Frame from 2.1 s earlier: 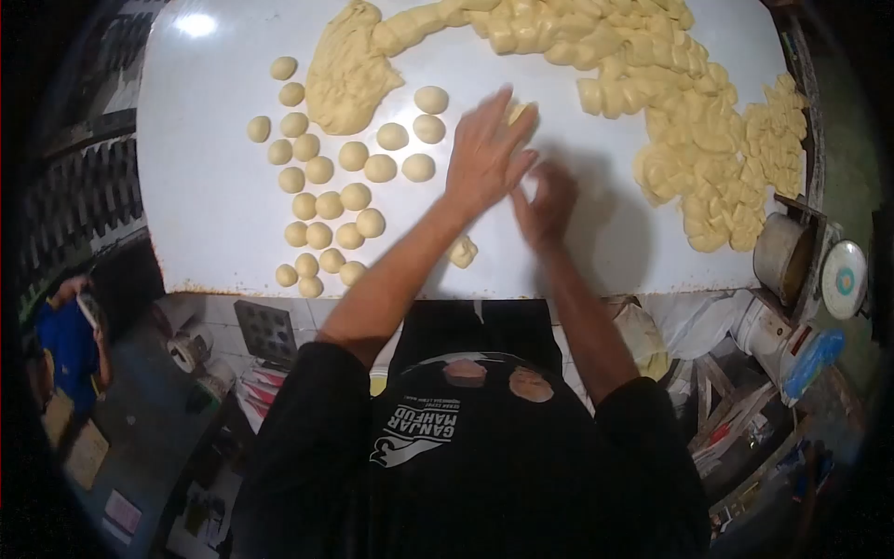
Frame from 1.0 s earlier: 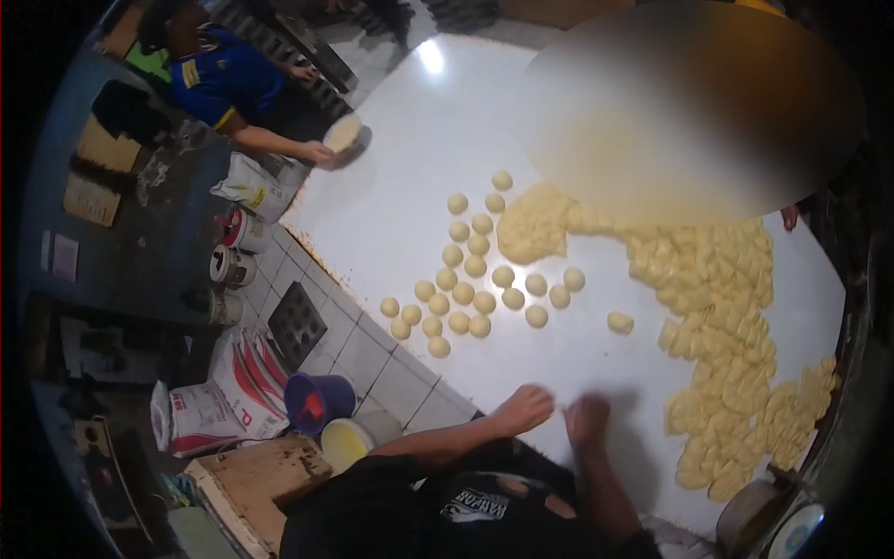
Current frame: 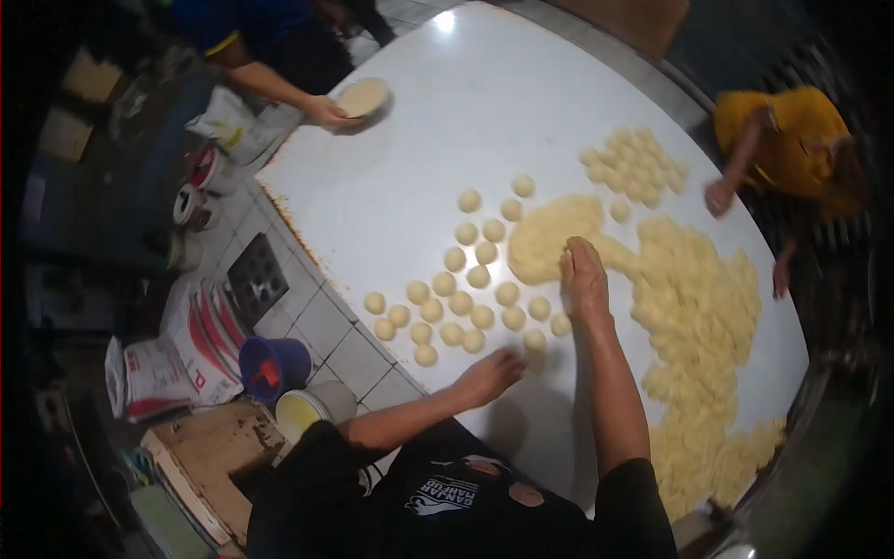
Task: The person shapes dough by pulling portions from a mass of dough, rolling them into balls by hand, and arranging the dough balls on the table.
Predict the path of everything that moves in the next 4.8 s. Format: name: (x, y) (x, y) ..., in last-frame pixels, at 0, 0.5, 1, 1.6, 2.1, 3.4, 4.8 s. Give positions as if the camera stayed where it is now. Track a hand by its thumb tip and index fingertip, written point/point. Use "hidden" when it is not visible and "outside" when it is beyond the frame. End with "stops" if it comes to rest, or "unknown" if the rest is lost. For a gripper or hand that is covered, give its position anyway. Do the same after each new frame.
yellow dough ball: hidden hidden hidden (462, 240) (419, 251) stops
yellow dough ball: (611, 361) (611, 361) (611, 361) (611, 361) (617, 362) hidden (387, 254)
left hand: (517, 376)/(523, 364) (556, 357)/(553, 349) (507, 418)/(510, 412) (447, 353)/(451, 334) (609, 365)/(627, 357) (511, 431)/(507, 425) (474, 305)/(473, 283)
right hand: (568, 256)/(571, 245) (554, 406)/(563, 407) (545, 432)/(556, 434) (438, 254)/(450, 233) (616, 399)/(618, 388) (533, 413)/(543, 416) (483, 363)/(490, 357)

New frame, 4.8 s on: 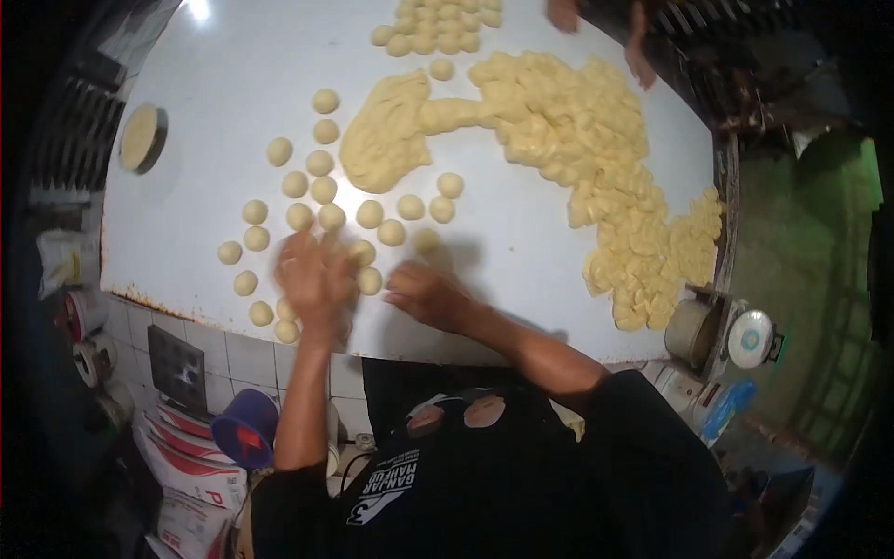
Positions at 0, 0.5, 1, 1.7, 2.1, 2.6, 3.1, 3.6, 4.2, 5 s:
yellow dough ball: hidden (444, 267) (421, 352) hidden hidden hidden hidden hidden (419, 310) (225, 210)
yellow dough ball: hidden hidden (483, 318) hidden hidden hidden hidden hidden (505, 317) (268, 177)
left hand: (340, 250)/(323, 229) (479, 269)/(469, 259) (437, 355)/(433, 343) (448, 350)/(447, 340) (433, 317)/(431, 310) (470, 334)/(464, 331) (449, 291)/(440, 289) (445, 321)/(444, 321) (434, 341)/(426, 312) (418, 191)/(408, 166)
right hand: (390, 298)/(393, 288) (547, 267)/(548, 263) (498, 327)/(502, 323) (487, 325)/(500, 320) (494, 320)/(504, 305) (479, 323)/(490, 318) (484, 293)/(499, 287) (492, 316)/(493, 308) (513, 345)/(517, 317) (466, 247)/(469, 247)

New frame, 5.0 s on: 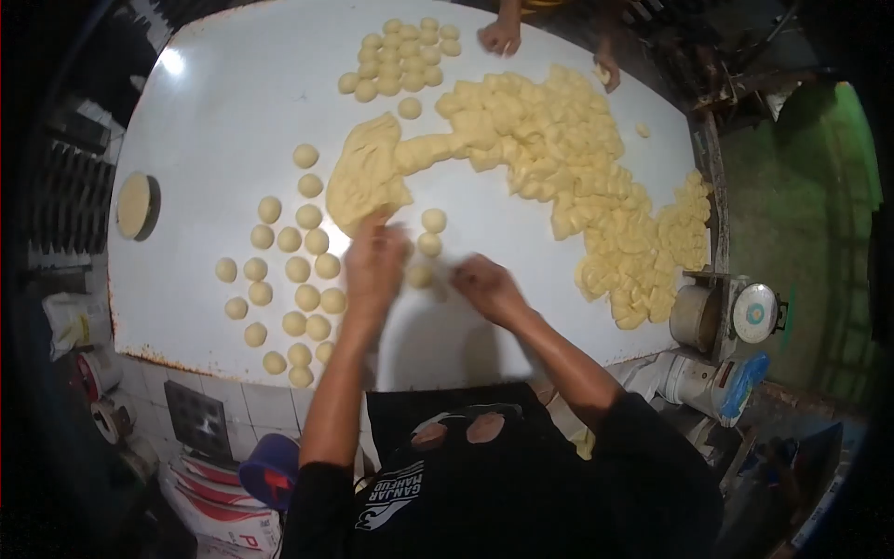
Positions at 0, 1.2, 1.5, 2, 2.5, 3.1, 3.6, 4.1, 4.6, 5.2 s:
yellow dough ball: hidden (443, 334) hidden hidden hidden hidden (354, 287) (238, 234) stops
yellow dough ball: hidden (537, 306) hidden hidden hidden (532, 312) (421, 251) (279, 175) stops
yellow dough ball: hidden hidden hidden hidden hidden hidden hidden hidden (541, 210) (453, 364)
left hand: (400, 235)/(388, 213) (462, 333)/(451, 321) (477, 367)/(477, 353) (491, 307)/(486, 303) (483, 343)/(474, 339) (486, 348)/(485, 342) (355, 300)/(335, 286) (514, 196)/(500, 176) (542, 215)/(533, 203) (452, 369)/(448, 353)
right hand: (454, 279)/(458, 277) (557, 309)/(562, 299) (501, 351)/(512, 345) (514, 308)/(523, 300) (519, 335)/(524, 330) (531, 331)/(532, 318) (277, 204)/(274, 175) (497, 326)/(500, 326) (597, 217)/(599, 216) (556, 323)/(570, 308)

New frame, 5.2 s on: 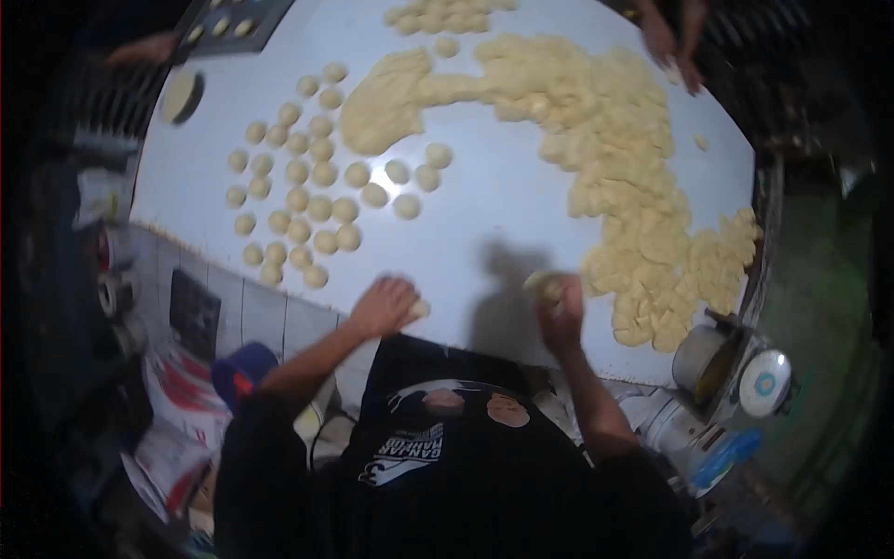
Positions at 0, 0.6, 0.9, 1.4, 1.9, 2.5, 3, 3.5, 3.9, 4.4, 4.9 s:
yellow dough ball: (418, 309) hidden hidden hidden hidden hidden hidden hidden (232, 96) (271, 107) (271, 107)
yellow dough ball: (545, 286) hidden hidden hidden hidden hidden hidden (544, 245) (447, 179) (310, 103) (310, 103)
left hand: (415, 314)/(416, 296) (471, 299)/(463, 292) (477, 281)/(472, 275) (437, 299)/(432, 289) (355, 189)/(356, 168) (434, 303)/(432, 289) (484, 277)/(479, 271) (430, 287)/(437, 274) (217, 91)/(200, 83) (547, 157)/(548, 133) (431, 288)/(421, 276)
right hand: (531, 296)/(553, 286) (471, 292)/(489, 285) (481, 276)/(499, 273) (512, 283)/(523, 274) (381, 167)/(390, 171) (500, 272)/(513, 269) (504, 257)/(519, 251) (532, 241)/(540, 228) (280, 140)/(283, 112) (537, 249)/(542, 246) (540, 181)/(535, 165)

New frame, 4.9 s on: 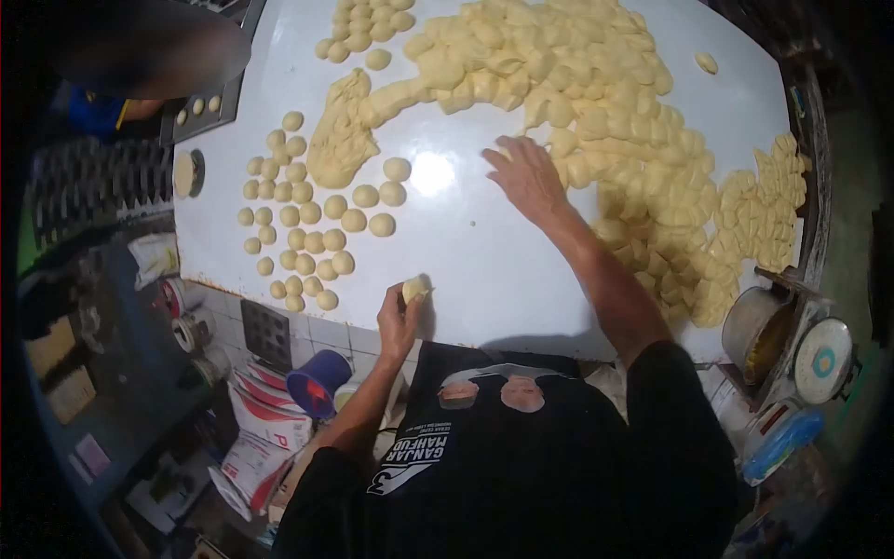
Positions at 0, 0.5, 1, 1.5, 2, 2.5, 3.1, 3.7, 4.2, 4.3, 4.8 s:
yellow dough ball: (415, 289) hidden hidden hidden hidden hidden hidden hidden hidden (240, 287) (251, 274)
yellow dough ball: hidden hidden hidden hidden hidden hidden hidden (498, 273) (255, 240) hidden hidden
left hand: (417, 297)/(409, 286) (464, 279)/(452, 272) (423, 305)/(420, 296) (454, 268)/(445, 262) (400, 289)/(397, 280) (320, 160)/(313, 162) (437, 309)/(431, 303) (437, 308)/(435, 301) (298, 297)/(286, 283) (242, 280)/(230, 280) (382, 112)/(372, 81)
right hand: (498, 168)/(487, 152) (455, 205)/(473, 203) (472, 280)/(489, 269) (455, 262)/(462, 252) (315, 131)/(315, 117) (495, 292)/(497, 284) (485, 290)/(491, 283) (495, 281)/(490, 266) (266, 266)/(258, 251) (306, 277)/(298, 264) (470, 303)/(471, 293)

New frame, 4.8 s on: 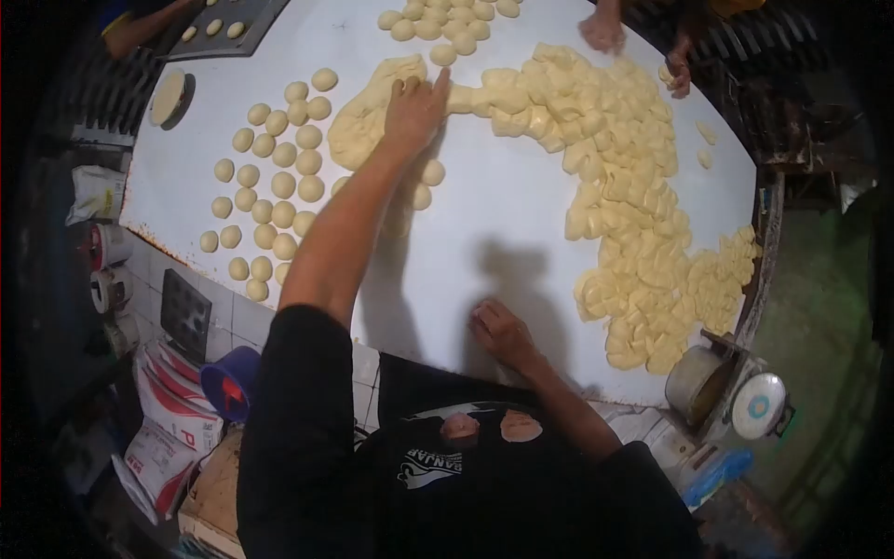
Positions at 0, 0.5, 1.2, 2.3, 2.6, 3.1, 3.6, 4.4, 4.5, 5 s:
yellow dough ball: hidden (487, 316) (433, 346) hidden hidden hidden hidden (185, 266) (133, 252) (178, 227)
yellow dough ball: hidden hidden (548, 355) hidden hidden hidden hidden (220, 171) stops
elongated dough piece: (465, 99) (480, 196) (487, 190) stops
left hand: (437, 108)/(445, 73) (465, 310)/(460, 301) (428, 340)/(421, 328) (405, 314)/(406, 298) (404, 321)/(399, 313) (439, 312)/(434, 307) (403, 303)/(397, 296) (233, 268)/(218, 252) (169, 234)/(157, 230) (434, 292)/(429, 265)
right hand: (472, 327)/(475, 317) (543, 280)/(544, 276) (543, 360)/(554, 356) (462, 338)/(475, 332) (454, 342)/(468, 335) (448, 309)/(461, 303) (477, 317)/(489, 311) (201, 198)/(195, 180) (194, 212)/(188, 193) (444, 363)/(447, 353)

